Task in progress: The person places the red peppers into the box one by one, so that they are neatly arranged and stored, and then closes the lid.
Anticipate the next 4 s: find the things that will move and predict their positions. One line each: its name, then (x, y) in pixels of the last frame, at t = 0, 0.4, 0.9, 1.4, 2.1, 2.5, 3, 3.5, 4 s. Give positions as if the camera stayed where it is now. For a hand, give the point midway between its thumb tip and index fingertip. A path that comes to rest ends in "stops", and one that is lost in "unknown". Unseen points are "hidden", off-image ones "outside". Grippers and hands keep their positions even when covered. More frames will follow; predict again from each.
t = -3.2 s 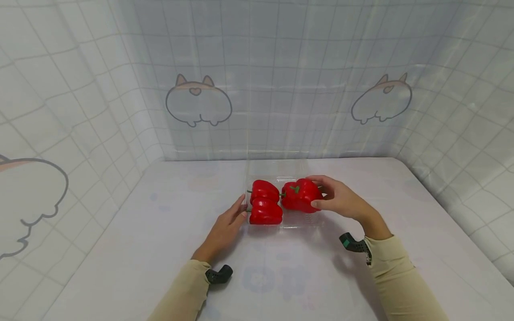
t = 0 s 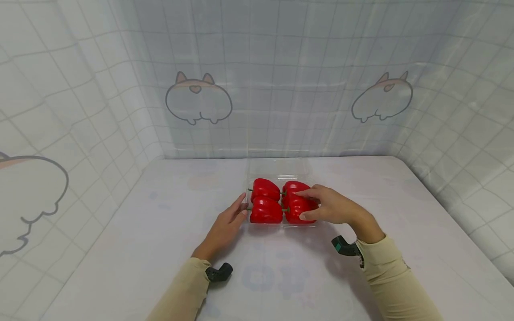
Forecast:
right hand: (292, 209) (291, 208) (292, 210) (292, 210) (293, 209) (294, 206) (299, 196) (310, 183) (316, 178)

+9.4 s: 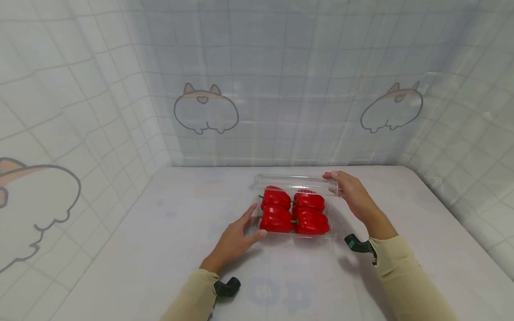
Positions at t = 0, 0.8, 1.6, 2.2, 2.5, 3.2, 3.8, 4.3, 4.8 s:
right hand: (321, 176) (320, 195) (318, 203) (319, 204) (320, 203) (323, 201) (329, 213) (330, 224) (329, 226)

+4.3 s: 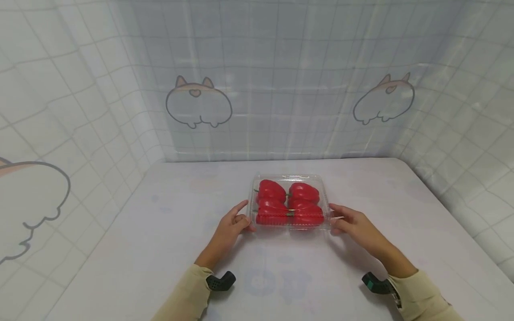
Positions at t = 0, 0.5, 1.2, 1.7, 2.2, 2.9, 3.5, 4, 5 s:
left hand: (242, 210) (241, 213) (242, 213) (242, 213) (242, 217) (242, 223) stops
right hand: (324, 214) (323, 216) (322, 217) (321, 217) (323, 223) (322, 228) stops

